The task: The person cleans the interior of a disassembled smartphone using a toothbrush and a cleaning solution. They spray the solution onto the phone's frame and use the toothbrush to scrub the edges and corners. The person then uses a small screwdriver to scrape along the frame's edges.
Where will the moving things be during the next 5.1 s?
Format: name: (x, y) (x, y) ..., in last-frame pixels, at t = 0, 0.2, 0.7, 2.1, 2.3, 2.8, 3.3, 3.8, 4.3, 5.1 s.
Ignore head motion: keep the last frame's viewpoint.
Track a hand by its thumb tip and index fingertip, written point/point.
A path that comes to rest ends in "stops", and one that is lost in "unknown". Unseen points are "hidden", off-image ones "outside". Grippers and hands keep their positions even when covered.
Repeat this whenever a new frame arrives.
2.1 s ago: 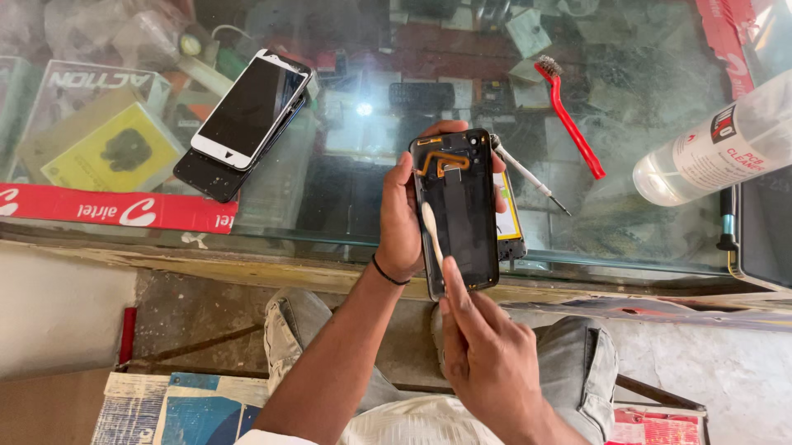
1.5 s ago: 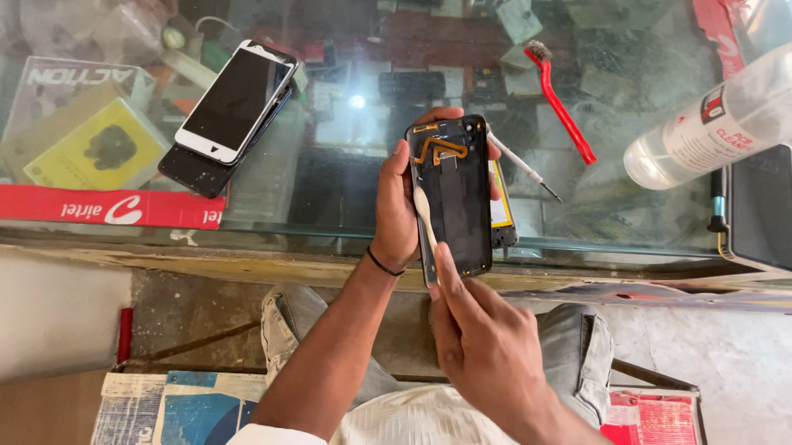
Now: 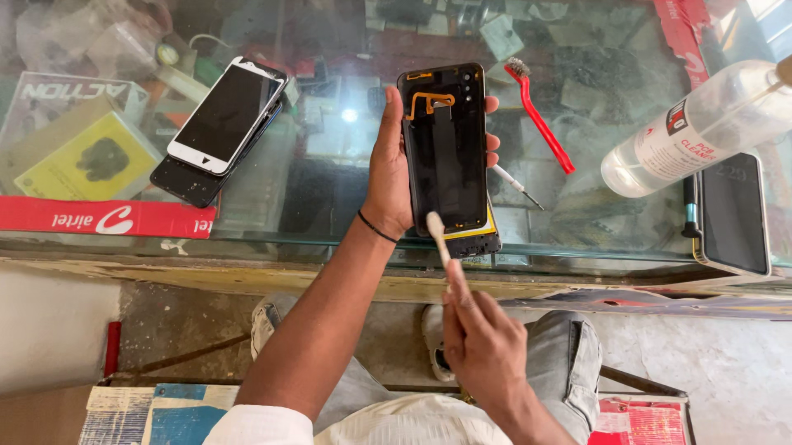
black phone back cover: (444, 151) (445, 148) (446, 147) (442, 157) (448, 149) (398, 139) (395, 125) (428, 138) stops
white toothbrush: (447, 258) (444, 261) (470, 263) (557, 192) (559, 206) stops
clear PCB cleaner spray bottle: (691, 133) (691, 133) (691, 133) (691, 133) (691, 133) (691, 133) (750, 176) (494, 310) (448, 308) (455, 296)
left hand: (385, 89)/(472, 88) (386, 89)/(473, 91) (380, 94)/(472, 96) (383, 164)/(473, 125) (384, 160)/(470, 119) (316, 109)/(406, 70) (318, 93)/(412, 70) (363, 110)/(463, 103) (352, 123)/(456, 106) (350, 128)/(457, 108)
right hand: (452, 296)/(457, 259) (448, 298)/(454, 261) (466, 302)/(470, 263) (553, 230)/(553, 201) (653, 216)/(732, 199) (653, 137)/outside (694, 170)/outside (466, 307)/(532, 222) (418, 295)/(452, 213) (424, 288)/(460, 207)

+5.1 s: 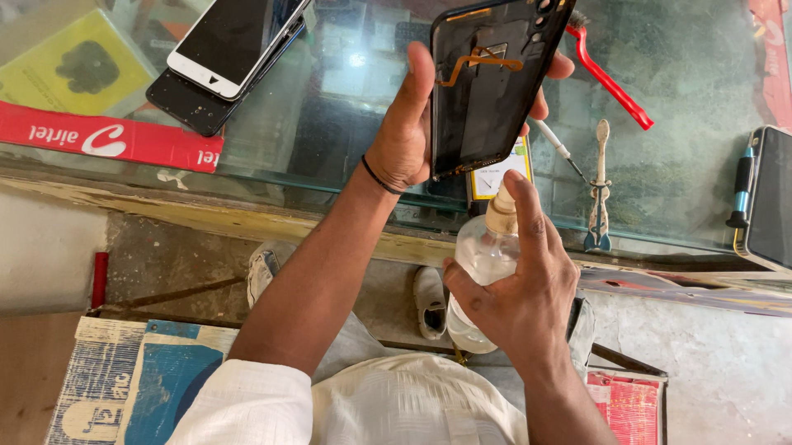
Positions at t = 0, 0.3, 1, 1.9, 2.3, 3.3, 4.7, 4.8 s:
black phone back cover: (491, 84) (485, 80) (458, 70) (458, 74) (453, 80) (469, 73) (472, 83) (458, 73)
white toothbrush: (600, 185) (600, 185) (600, 185) (600, 185) (642, 157) hidden (479, 204) (469, 208)
clear PCB cleaner spray bottle: (485, 274) (508, 271) (703, 263) outside stops
left hand: (408, 58)/(536, 50) (396, 45)/(530, 46) (367, 19)/(501, 22) (370, 7)/outside (377, 13)/outside (409, 5)/outside (414, 34)/(512, 40) (398, 25)/(497, 31)
right hand: (454, 264)/(516, 177) (477, 257)/(540, 174) (717, 227)/outside (628, 239)/(637, 182) (608, 249)/(608, 197) (560, 279)/(562, 248) (495, 250)/(493, 208) (487, 246)/(490, 209)

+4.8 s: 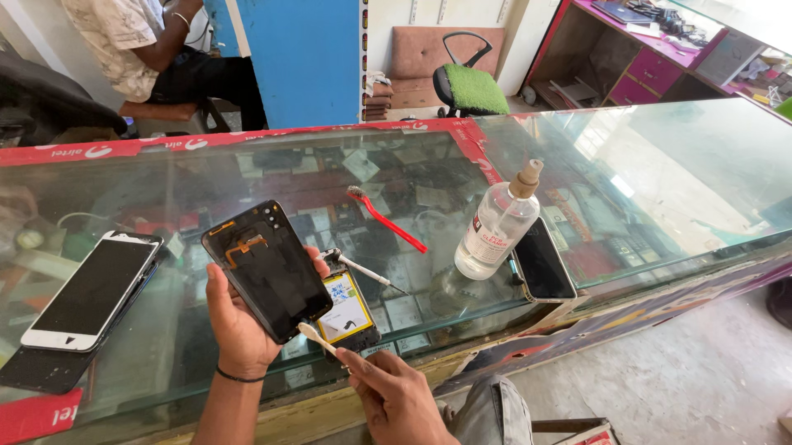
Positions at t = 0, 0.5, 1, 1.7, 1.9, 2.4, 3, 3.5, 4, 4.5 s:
black phone back cover: (267, 271) (284, 262) (273, 260) (268, 257) (265, 258) (266, 257) (265, 263) (266, 261) (259, 265) (259, 263)
white toothbrush: (335, 351) (356, 342) (357, 339) (374, 317) (377, 314) (372, 313) (333, 351) (371, 318) (353, 339) (358, 330)
left hand: (207, 265)/(288, 236) (220, 264)/(322, 242) (206, 267)/(311, 239) (200, 267)/(304, 240) (196, 269)/(299, 233) (199, 266)/(302, 238) stops
right hand: (361, 376)/(344, 346) (373, 368)/(349, 336) (376, 375)/(348, 337) (366, 367)/(345, 335) (371, 368)/(346, 337) (368, 362)/(344, 330) (338, 389)/(322, 354) (358, 366)/(340, 334) (362, 375)/(342, 342) (364, 375)/(343, 341)

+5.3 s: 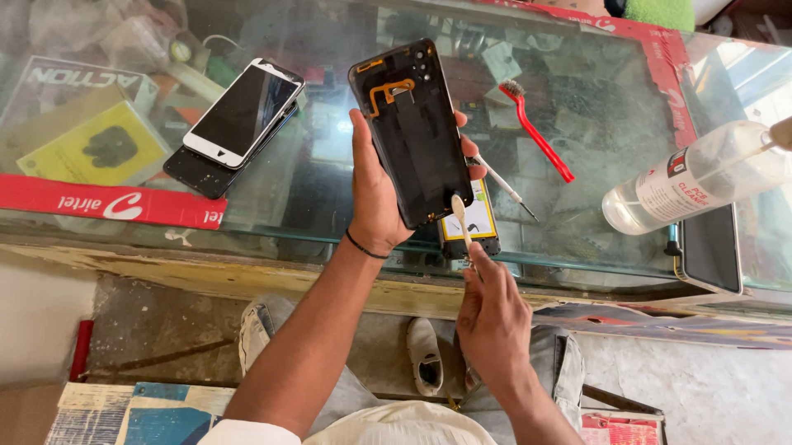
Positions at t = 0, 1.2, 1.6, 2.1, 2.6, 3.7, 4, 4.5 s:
black phone back cover: (412, 133) (443, 129) (438, 131) (440, 130) (444, 128) (463, 147) (456, 156) (454, 160)
white toothbrush: (469, 244) (501, 243) (453, 272) (472, 268) (468, 273) (471, 266) (464, 266) (449, 274)
left hand: (348, 111)/(456, 121) (375, 110)/(486, 118) (367, 116)/(477, 112) (376, 118)/(488, 122) (377, 119)/(493, 119) (398, 118)/(501, 139) (403, 112)/(503, 148) (400, 115)/(498, 146)
right hand: (462, 287)/(461, 254) (495, 291)/(492, 259) (478, 297)/(475, 262) (502, 309)/(490, 268) (496, 301)/(489, 265) (481, 306)/(482, 275) (470, 301)/(473, 270) (460, 297)/(465, 267)

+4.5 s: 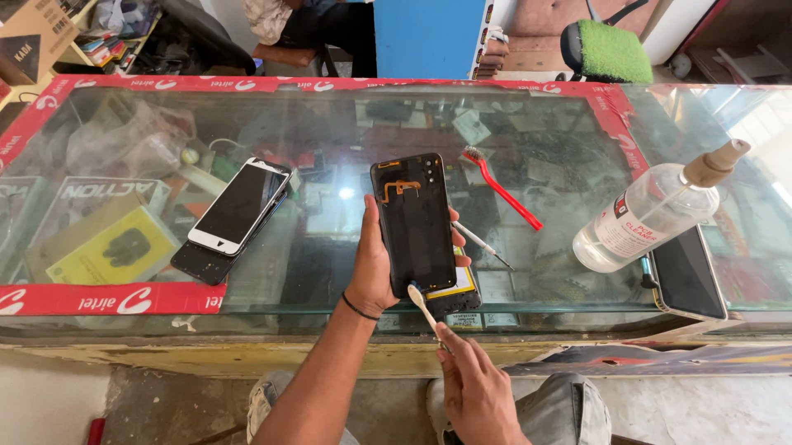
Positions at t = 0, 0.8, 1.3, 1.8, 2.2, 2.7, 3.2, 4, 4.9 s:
white toothbrush: (436, 326) (439, 323) (433, 326) (437, 323) (443, 312) (426, 318) (455, 306) (435, 324) (415, 307)
left hand: (362, 194)/(452, 208) (357, 197)/(432, 197) (361, 199)/(440, 204) (355, 203)/(435, 205) (356, 201)/(443, 209) (360, 200)/(447, 214) (351, 210)/(438, 210) (346, 214)/(427, 212) (353, 218)/(429, 219)
right hand: (450, 348)/(449, 318) (455, 344)/(454, 317) (454, 348)/(449, 320) (453, 345)/(451, 315) (465, 342)/(460, 309) (454, 339)/(445, 312) (461, 345)/(456, 321) (467, 349)/(458, 320) (425, 339)/(422, 315)

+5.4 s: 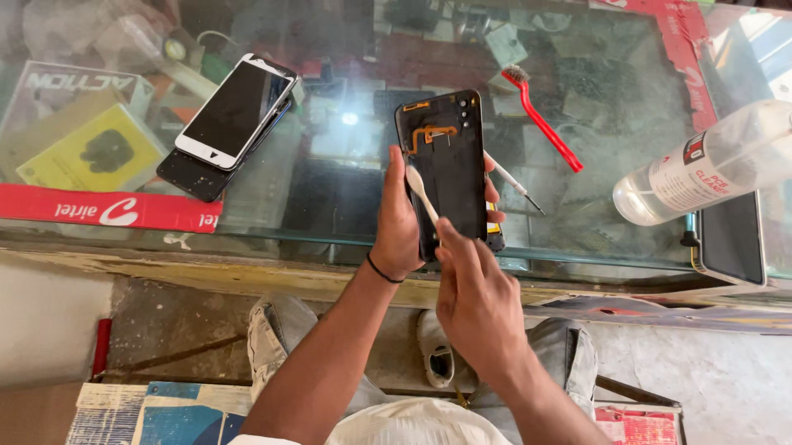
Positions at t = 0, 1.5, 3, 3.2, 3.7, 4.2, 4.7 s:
black phone back cover: (443, 173) (445, 176) (473, 196) (467, 195) (469, 192) (473, 197) (462, 189)
white toothbrush: (436, 218) (443, 228) (519, 144) (500, 153) (563, 148) (563, 157) (525, 210)
left hand: (387, 141)/(483, 162) (388, 143)/(479, 148) (423, 153)/(503, 175) (412, 153)/(504, 170) (416, 152)/(499, 172) (422, 155)/(501, 174) (411, 153)/(502, 175)
right hand: (452, 263)/(449, 227) (469, 262)/(467, 225) (555, 165)/(523, 142) (549, 178)/(516, 152) (599, 168)/(571, 140) (590, 167)/(572, 145) (553, 245)/(543, 208)

